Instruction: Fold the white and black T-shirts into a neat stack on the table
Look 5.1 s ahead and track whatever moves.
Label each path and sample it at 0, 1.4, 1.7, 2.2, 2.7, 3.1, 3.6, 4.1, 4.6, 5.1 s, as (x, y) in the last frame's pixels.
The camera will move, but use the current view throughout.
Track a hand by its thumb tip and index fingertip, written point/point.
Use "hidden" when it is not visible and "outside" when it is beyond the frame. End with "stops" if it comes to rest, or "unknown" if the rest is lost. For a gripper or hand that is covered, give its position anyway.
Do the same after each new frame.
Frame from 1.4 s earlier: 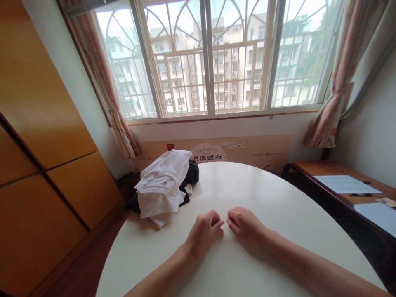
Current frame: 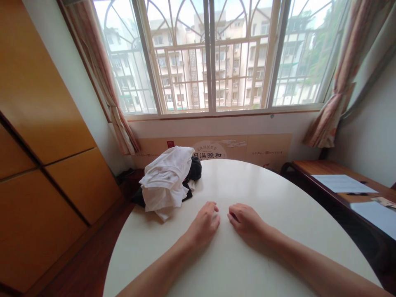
right hand: (229, 215)/(234, 222) (230, 242)/(220, 209) stops

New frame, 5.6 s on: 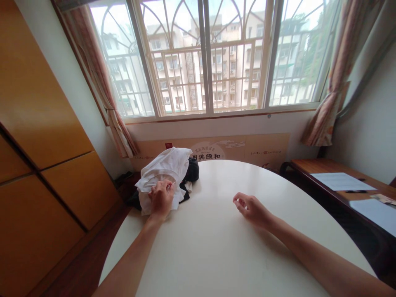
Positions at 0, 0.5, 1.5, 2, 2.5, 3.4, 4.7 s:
white T-shirt: (163, 178) (180, 195) (209, 217) (215, 232) (214, 231) (213, 229) (227, 221)
left hand: (171, 185)/(172, 187) (227, 219)/(224, 224) (219, 224)/(213, 234) (221, 258)/(215, 263) unknown
right hand: (235, 202)/(235, 205) (228, 226)/(223, 200) (265, 178)/(263, 182) (265, 204)/(270, 206) unknown

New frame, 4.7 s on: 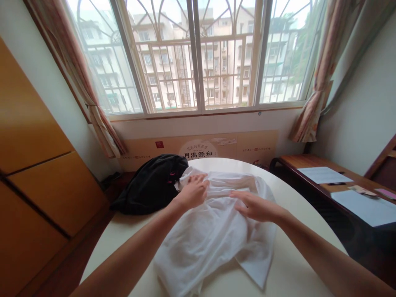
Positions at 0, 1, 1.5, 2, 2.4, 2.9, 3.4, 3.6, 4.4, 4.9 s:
white T-shirt: (215, 224) (247, 232) (245, 235) (244, 236) (245, 236) (245, 237) (245, 235) (244, 235) (243, 234) (237, 221)
left hand: (206, 192)/(208, 187) (246, 275)/(222, 224) (216, 212)/(210, 212) (200, 197)/(199, 188) (195, 196)/(196, 190) (196, 195)/(197, 189) (194, 195)/(197, 194) (190, 191)/(194, 191) (190, 186)/(191, 188) (179, 163)/(181, 161)
right hand: (236, 206)/(227, 196) (249, 187)/(251, 194) (245, 190)/(243, 187) (247, 203)/(238, 190) (249, 187)/(244, 189) (264, 184)/(258, 176) (264, 182)/(260, 181) (266, 180)/(263, 176) (258, 176)/(259, 177) (251, 165)/(250, 169)

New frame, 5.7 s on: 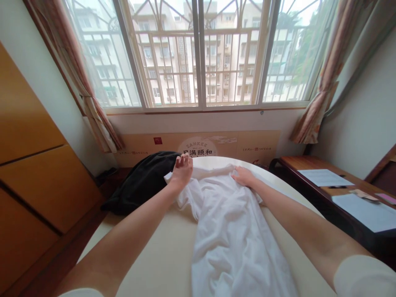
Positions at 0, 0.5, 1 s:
left hand: (189, 169)/(195, 161) (206, 176)/(203, 171) (207, 175)/(206, 168)

